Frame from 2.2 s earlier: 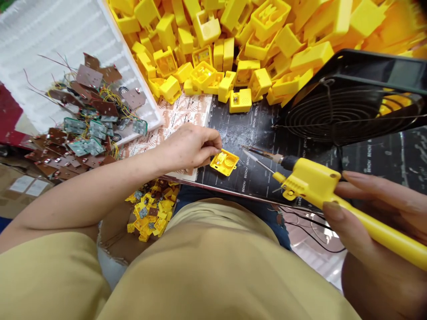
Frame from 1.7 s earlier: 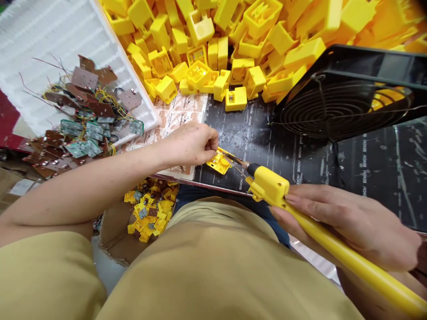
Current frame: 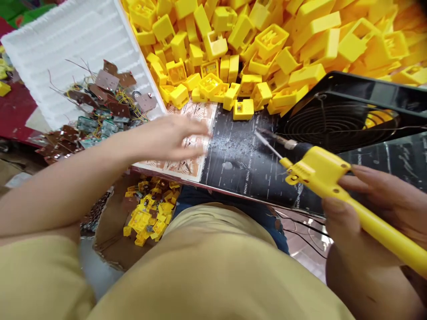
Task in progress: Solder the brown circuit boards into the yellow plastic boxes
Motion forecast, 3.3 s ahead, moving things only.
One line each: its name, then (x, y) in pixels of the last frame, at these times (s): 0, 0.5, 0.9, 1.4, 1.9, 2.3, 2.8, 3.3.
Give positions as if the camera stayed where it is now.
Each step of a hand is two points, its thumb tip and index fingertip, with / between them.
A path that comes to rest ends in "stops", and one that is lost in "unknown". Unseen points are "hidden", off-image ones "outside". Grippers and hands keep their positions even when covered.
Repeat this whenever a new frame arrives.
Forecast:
yellow soldering gun: (328, 180) (354, 174) (257, 163) (264, 146) (273, 153) (243, 157) (264, 155) (266, 160)
yellow plastic box: hidden (242, 159) (240, 169) (242, 161) (252, 168) (252, 171) stops
yellow plastic box: hidden hidden (217, 141) (214, 165) (227, 161) (226, 164) (231, 168) (231, 168)
yellow plastic box: hidden (214, 127) (202, 132) (190, 137) (191, 139) (202, 162) (206, 161) (206, 161)
left hand: (200, 161)/(211, 136) (243, 167)/(242, 138) (214, 154)/(218, 139) (208, 173)/(226, 148) (203, 155)/(201, 120) (192, 164)/(213, 161) (186, 149)/(183, 129) (137, 119)/(138, 122)
right hand: (317, 200)/(369, 174) (303, 191)/(315, 169) (240, 178)/(238, 169) (244, 166)/(242, 155) (244, 176)/(249, 158) (231, 173)/(226, 160) (239, 179)/(241, 158) (238, 176)/(240, 163)

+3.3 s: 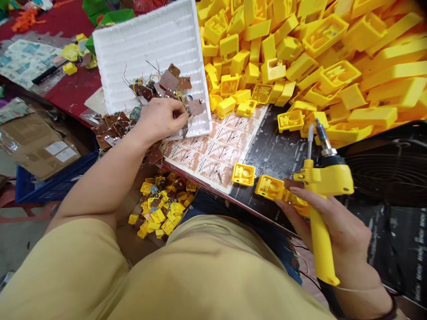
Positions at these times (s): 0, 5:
yellow soldering gun: (322, 191) (381, 219)
yellow plastic box: (244, 174) (255, 180)
left hand: (186, 117)/(184, 120) (239, 176)/(237, 171)
right hand: (277, 199)/(289, 186) (376, 237)/outside

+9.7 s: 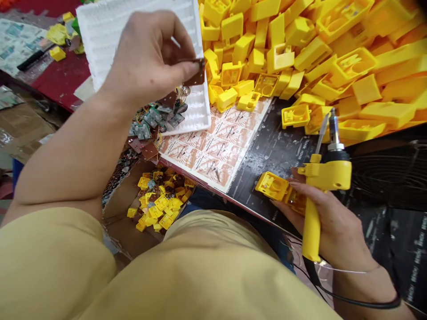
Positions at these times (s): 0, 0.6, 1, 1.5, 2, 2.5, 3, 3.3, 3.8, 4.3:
yellow soldering gun: (320, 185) (346, 181) (344, 187) (307, 181) (317, 206) (333, 243) (352, 244) (367, 245) (358, 238) (336, 230)
yellow plastic box: (297, 199) (314, 202) (314, 202) (284, 193) (286, 196) stops
yellow plastic box: (272, 186) (281, 190) (268, 185) (259, 181) (259, 181) (263, 183) stops
brown circuit board with wires: (192, 73) (278, 175) (278, 183) hidden hidden hidden hidden hidden hidden hidden
left hand: (206, 77)/(201, 67) (279, 158)/(277, 172) (300, 165)/(295, 168) (246, 175)/(247, 177) (243, 178)/(244, 180) (246, 178)/(246, 180) (246, 179)/(248, 181) (251, 179)/(250, 180) (254, 173)/(253, 175) (248, 171)/(249, 172)
right hand: (274, 201)/(287, 184) (288, 192)/(303, 189) (282, 196)/(309, 196) (267, 198)/(278, 185) unknown

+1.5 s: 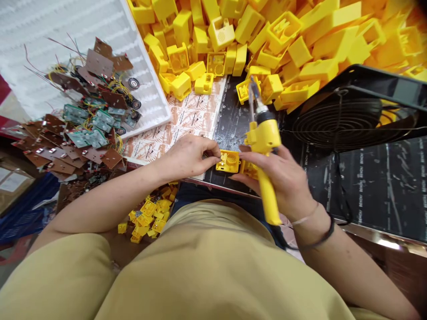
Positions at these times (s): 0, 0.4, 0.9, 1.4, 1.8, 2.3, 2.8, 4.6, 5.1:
yellow soldering gun: (263, 149) (274, 169) (291, 197) (306, 194) (316, 191) (309, 187) (293, 186) hidden (294, 157)
left hand: (215, 158)/(217, 160) (214, 162)/(215, 164) (216, 162)/(218, 163) (216, 162)/(218, 164) (221, 161)/(220, 162) (222, 154)/(222, 156) (216, 154)/(217, 155) (229, 179)/(237, 161) (121, 75)/(121, 82)

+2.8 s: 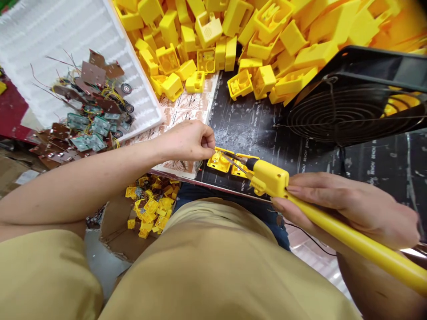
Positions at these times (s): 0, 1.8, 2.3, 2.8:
yellow soldering gun: (277, 185) hidden (284, 154) (267, 154)
yellow plastic box: (243, 166) (243, 166) (243, 166) (232, 164)
brown circuit board with wires: hidden hidden (101, 80) (183, 78)
left hand: (206, 153)/(208, 154) (219, 178)/(229, 160) (110, 84)/(111, 90) (189, 90)/(188, 94)

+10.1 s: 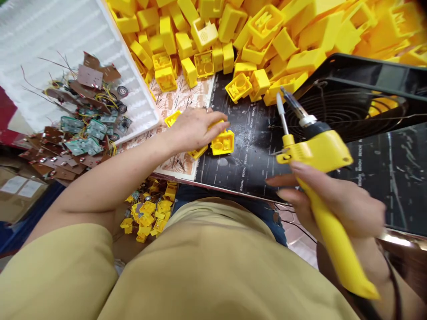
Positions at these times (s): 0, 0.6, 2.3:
yellow soldering gun: (319, 166) (241, 128) (258, 154)
yellow plastic box: (223, 142) (218, 143) (240, 169)
yellow plastic box: (198, 151) (200, 154) (211, 160)
left hand: (226, 127)/(226, 122) (202, 152)/(207, 139) (209, 162)/(204, 146)
right hand: (274, 185)/(280, 165) (213, 162)/(223, 140) (229, 180)/(235, 152)

